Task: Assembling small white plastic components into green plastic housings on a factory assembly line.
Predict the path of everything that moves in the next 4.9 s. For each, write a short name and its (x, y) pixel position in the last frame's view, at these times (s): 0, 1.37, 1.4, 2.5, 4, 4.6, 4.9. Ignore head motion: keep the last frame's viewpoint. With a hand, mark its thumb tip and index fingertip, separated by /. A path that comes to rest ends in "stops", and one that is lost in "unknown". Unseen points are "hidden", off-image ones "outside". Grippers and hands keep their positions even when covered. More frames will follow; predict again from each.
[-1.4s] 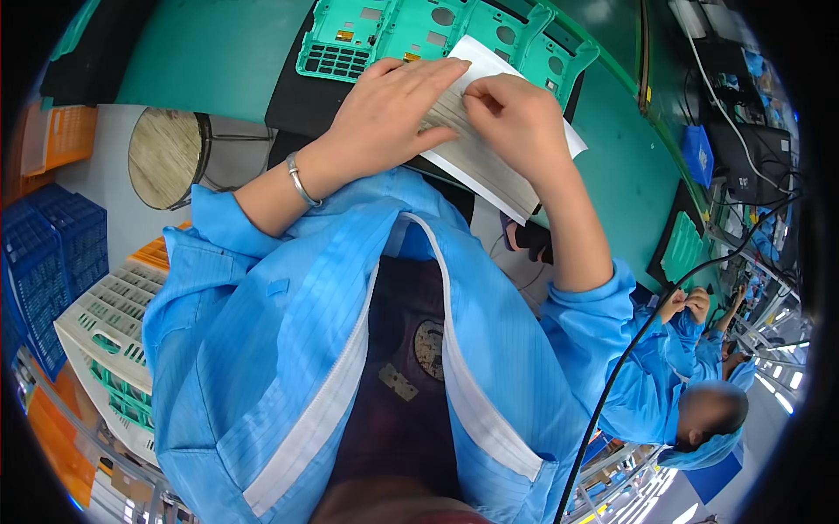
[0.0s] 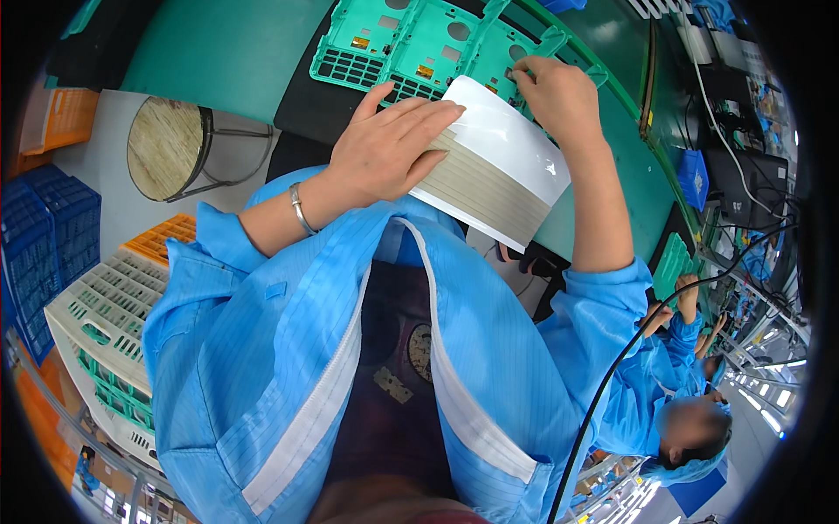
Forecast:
white backing sheet with beige adhesive strips: (492, 164) (469, 160) (468, 161) (467, 161) (467, 158) (465, 160) (474, 157)
left hand: (439, 151)/(460, 111) (410, 143)/(431, 109) (409, 144)/(432, 112) (415, 140)/(429, 111) stops
right hand: (524, 74)/(524, 73) (466, 56)/(472, 52) (465, 56)/(471, 51) (483, 85)/(482, 78) (462, 50)/(464, 47) (459, 132)/(458, 123) (446, 132)/(452, 132)

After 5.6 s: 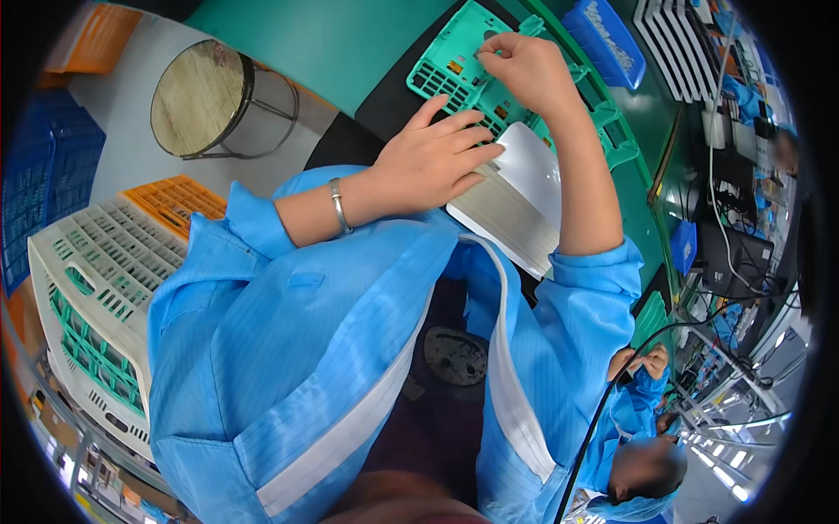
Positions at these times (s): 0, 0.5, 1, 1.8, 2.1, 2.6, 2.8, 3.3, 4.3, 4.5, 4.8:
white backing sheet with beige adhesive strips: (511, 199) (514, 198) (514, 199) (514, 201) (516, 201) (513, 201) (519, 201) (537, 198) outside outside outside
black foam pad with a row of green housings: (518, 102) (518, 102) (518, 102) (518, 102) (518, 102) (518, 102) (518, 102) (518, 102) (616, 205) (628, 238) (708, 439)
right hand: (491, 60)/(489, 56) (510, 82)/(514, 80) (502, 176)/(506, 168) (490, 63)/(494, 60) (495, 58)/(493, 59) (490, 59)/(489, 55) (503, 58)/(505, 45) (605, 201)/(609, 192) (667, 236)/(669, 233) (649, 198)/(650, 177) (496, 236)/(489, 198)

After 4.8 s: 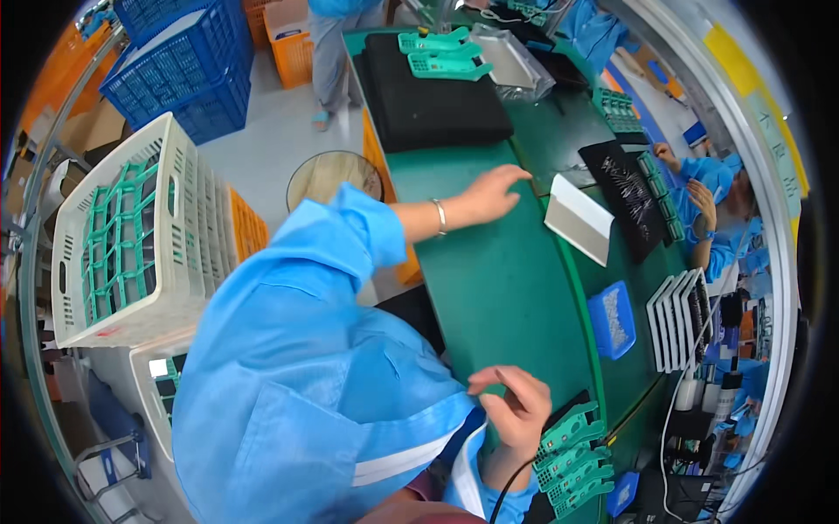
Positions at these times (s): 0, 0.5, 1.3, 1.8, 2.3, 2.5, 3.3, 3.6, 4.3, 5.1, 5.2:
left hand: (519, 199)/(530, 178) (449, 231)/(466, 221) (466, 248)/(473, 247) (460, 236)/(468, 233) (628, 481)/(645, 481) outside (681, 493)/(682, 509) (669, 515)/outside outside (607, 471)/(642, 442) (614, 481)/(657, 441)
right hand: (488, 402)/(497, 380) outside outside (604, 315)/(614, 288) (482, 254)/(477, 245) (481, 258)/(477, 248) stops

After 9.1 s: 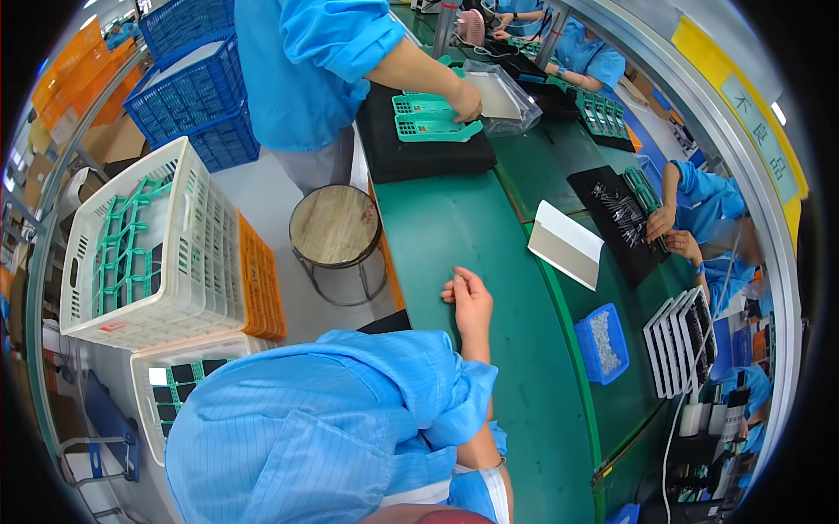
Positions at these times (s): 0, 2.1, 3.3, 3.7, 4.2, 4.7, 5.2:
left hand: outside outside (539, 235)/(556, 239) (568, 303)/(581, 299) outside (485, 470)/(497, 477) (479, 395)/(488, 394)
right hand: (457, 277)/(454, 269) (459, 279)/(456, 273) (449, 279)/(445, 273) (445, 287)/(445, 279) (454, 282)/(451, 274) (474, 295)/(475, 284) (604, 334)/(612, 329)

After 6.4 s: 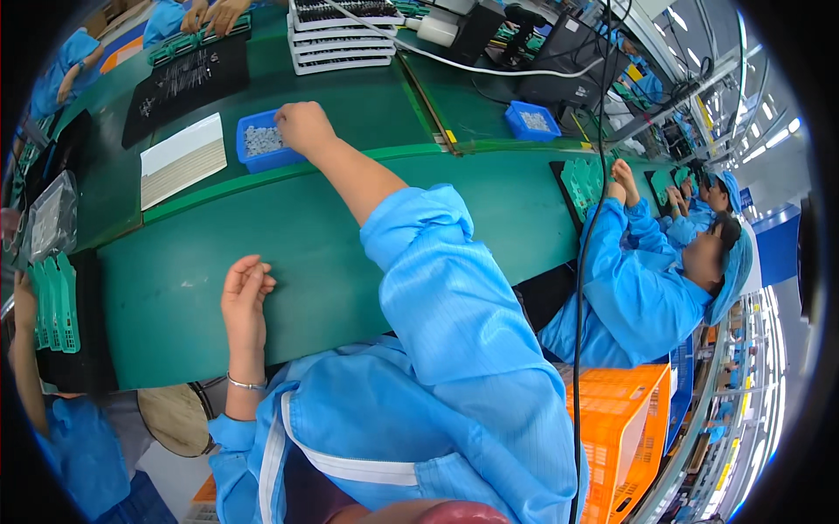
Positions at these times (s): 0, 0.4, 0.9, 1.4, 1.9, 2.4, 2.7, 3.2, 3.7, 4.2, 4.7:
left hand: (257, 272)/(259, 259) (252, 209)/(267, 196) (236, 243)/(256, 227) (243, 247)/(249, 235) (238, 250)/(243, 237) (243, 255)/(244, 247) (245, 252)/(248, 243) (249, 252)/(255, 244) (240, 259)/(249, 247) (255, 247)/(258, 243) (248, 247)/(255, 236)
right hand: (284, 125)/(281, 121) (283, 135)/(281, 133) (252, 259)/(242, 251) (273, 230)/(265, 226) (259, 234)/(253, 227) (263, 236)/(256, 232) (265, 231)/(258, 226) (279, 170)/(273, 161) (208, 351)/(192, 349) (168, 523)/(115, 516) (282, 231)/(275, 225)

